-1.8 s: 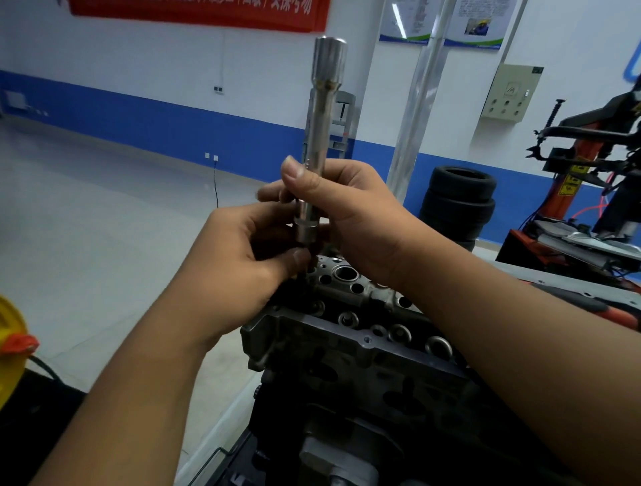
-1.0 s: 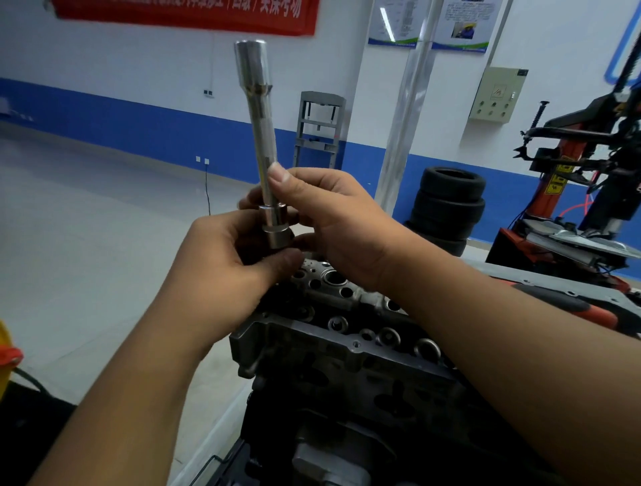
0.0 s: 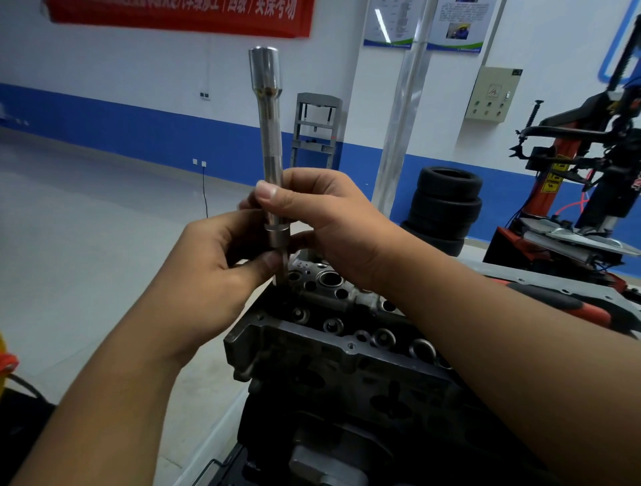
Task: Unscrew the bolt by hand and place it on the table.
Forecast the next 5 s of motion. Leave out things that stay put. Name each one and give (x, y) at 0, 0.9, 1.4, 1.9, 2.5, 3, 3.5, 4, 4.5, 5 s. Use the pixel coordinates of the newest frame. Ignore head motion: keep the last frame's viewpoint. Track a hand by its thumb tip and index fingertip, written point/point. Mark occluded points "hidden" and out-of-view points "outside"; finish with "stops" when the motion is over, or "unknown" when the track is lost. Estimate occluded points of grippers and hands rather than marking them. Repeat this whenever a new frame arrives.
chrome extension bar with bit socket: (272, 158) (271, 156) (268, 155) (274, 156) (273, 157) (274, 156) (273, 156) (272, 154) (274, 153) (294, 155)
left hand: (284, 254)/(295, 221) (300, 260)/(288, 225) (289, 260)/(292, 227) (290, 260)/(287, 221) (286, 269)/(295, 222) (300, 269)/(279, 233) (292, 272)/(293, 219) (292, 277)/(296, 233) (308, 271)/(290, 242) (301, 260)/(303, 237)
right hand: (262, 195)/(255, 211) (260, 194)/(255, 212) (264, 189)/(255, 212) (264, 188)/(256, 211) (265, 183)/(255, 211) (265, 176)/(255, 208) (269, 175)/(257, 209) (268, 171)/(257, 209) (270, 168)/(257, 209) (267, 165)/(263, 206)

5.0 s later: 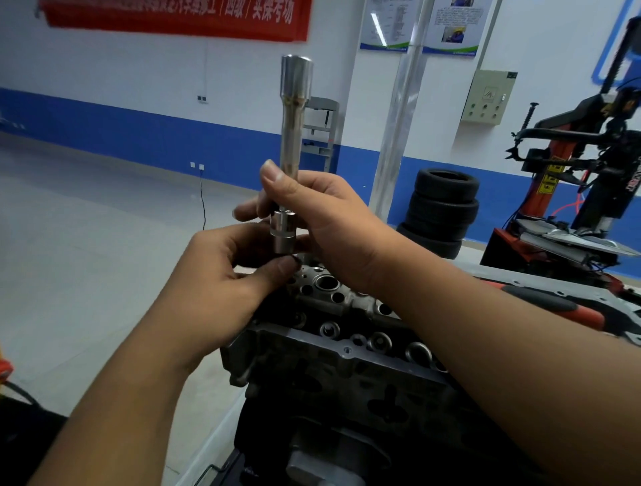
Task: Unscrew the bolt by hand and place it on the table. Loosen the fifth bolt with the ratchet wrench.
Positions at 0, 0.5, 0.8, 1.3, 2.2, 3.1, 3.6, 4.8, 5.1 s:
chrome extension bar with bit socket: (289, 160) (270, 161) (276, 161) (272, 160) (264, 173) outside hidden hidden hidden
long dark head bolt: hidden hidden hidden hidden hidden (333, 231) outside hidden hidden
left hand: (297, 265)/(299, 241) (286, 266)/(289, 232) (284, 269)/(299, 237) (297, 271)/(280, 232) (226, 280)/(253, 268) (345, 230)/(352, 241) unknown
right hand: (262, 171)/(258, 211) (259, 180)/(249, 216) (259, 183)/(254, 214) (256, 184)/(254, 217) (232, 203)/(250, 229) (272, 53)/(314, 57) unknown

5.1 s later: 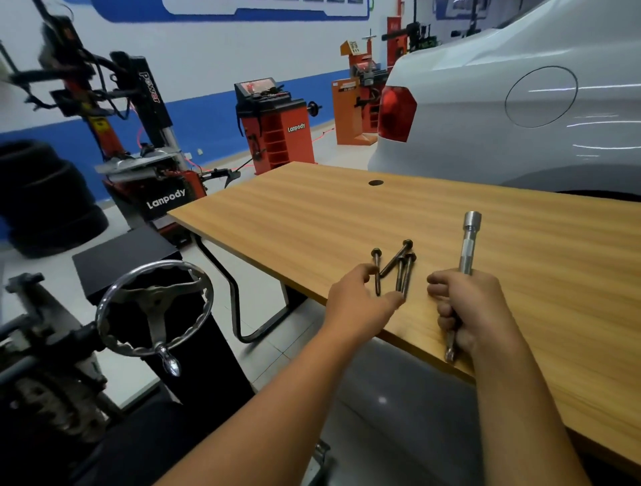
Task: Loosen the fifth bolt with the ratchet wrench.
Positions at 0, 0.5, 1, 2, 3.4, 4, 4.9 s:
chrome extension bar with bit socket: (465, 269) (180, 356) outside outside outside outside outside
left hand: (404, 290)/(378, 261) (176, 302)/(174, 342) outside outside outside outside outside
right hand: (437, 277)/(434, 279) (224, 228)/(213, 247) outside outside outside outside outside

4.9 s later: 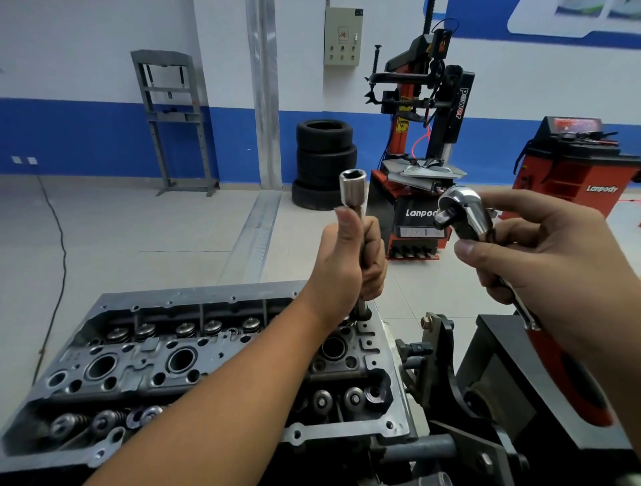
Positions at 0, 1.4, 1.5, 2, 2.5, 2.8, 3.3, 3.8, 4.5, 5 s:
chrome extension bar with bit socket: (359, 240) (423, 276) (421, 272) (398, 254) (397, 268) (364, 286) (395, 279) (394, 269) (392, 264) (377, 266)
red-handled ratchet wrench: (526, 316) (567, 252) (563, 238) (587, 259) (606, 307) (479, 248) (637, 321) (630, 299) (599, 276) (473, 213)
left hand: (360, 206)/(368, 258) (415, 296)/(403, 303) (410, 290)/(411, 300) (397, 268)/(400, 277) (338, 245)/(341, 270) (330, 253)/(335, 266) (387, 316)/(373, 308) (384, 310)/(372, 303) (385, 315)/(365, 312) (384, 314)/(360, 313)
right hand: (455, 247)/(462, 198) (522, 260)/(508, 219) (518, 248)/(506, 208) (414, 201)/(463, 179) (388, 194)/(445, 206) (358, 233)/(405, 222) (399, 214)/(440, 211) (401, 203)/(435, 201) (394, 189)/(425, 193) (372, 196)/(401, 193)

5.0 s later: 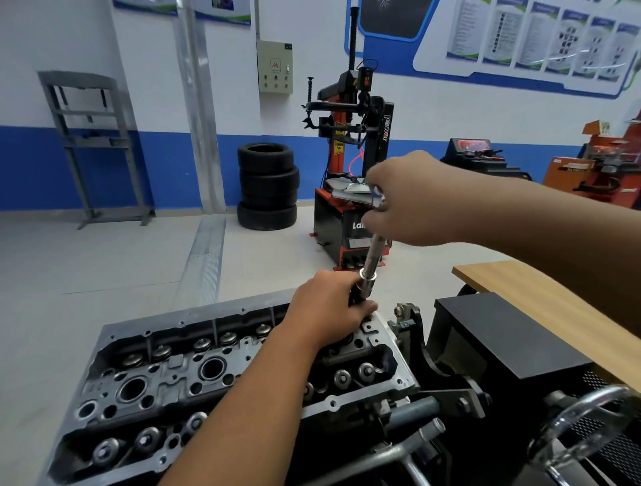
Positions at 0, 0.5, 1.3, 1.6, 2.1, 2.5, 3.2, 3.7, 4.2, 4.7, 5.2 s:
chrome extension bar with bit socket: (372, 263) (377, 261) (383, 253) (386, 251) (382, 241) (353, 242) (385, 254) (381, 264) (369, 257) (361, 251) (352, 251)
red-handled ratchet wrench: (441, 215) (451, 224) (489, 232) (480, 214) (443, 190) (331, 175) (404, 182) (416, 185) (419, 209) (513, 138) (330, 355)
left hand: (375, 303)/(358, 304) (388, 291)/(369, 291) (430, 218)/(414, 240) (425, 214)/(430, 204) (408, 207)/(406, 215) (371, 219)/(367, 238) (416, 222)/(408, 239) (404, 229)/(406, 237) (366, 248)/(384, 243) (356, 248)/(364, 238) (358, 253)/(352, 234)
right hand: (368, 210)/(391, 206) (356, 206)/(389, 197) (473, 241)/(517, 243) (484, 215)/(516, 230) (457, 179)/(472, 194) (323, 168)/(338, 174) (430, 179)/(418, 188) (425, 196)/(398, 178) (447, 206)/(388, 171) (472, 182)/(460, 125) (265, 384)/(240, 368)

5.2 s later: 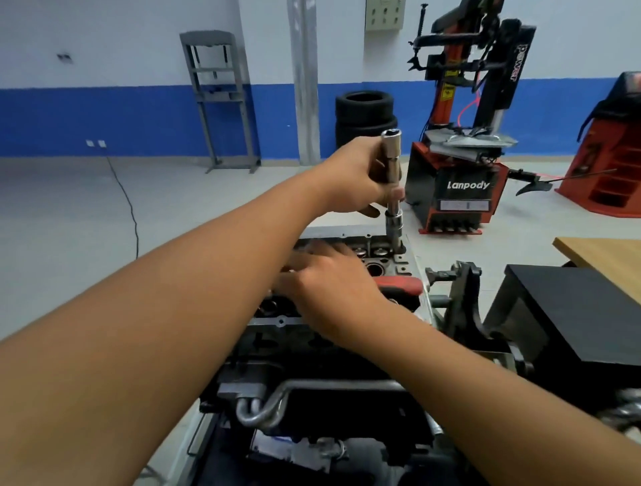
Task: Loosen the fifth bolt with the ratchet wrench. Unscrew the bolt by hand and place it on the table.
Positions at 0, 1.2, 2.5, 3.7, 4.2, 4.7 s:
chrome extension bar with bit socket: (394, 190) (417, 193) (418, 193) (408, 188) (410, 189) (400, 185)
red-handled ratchet wrench: (361, 287) (332, 290) stops
left hand: (399, 193)/(397, 173) (412, 195)/(422, 188) (411, 200)/(421, 191) (411, 212)/(406, 199) (412, 212)/(403, 201) (410, 214)/(410, 204)
right hand: (296, 292)/(276, 275) (423, 161)/(411, 175) (422, 178)/(404, 184) (408, 178)/(407, 185) (407, 180)/(403, 191) (405, 179)/(403, 192)

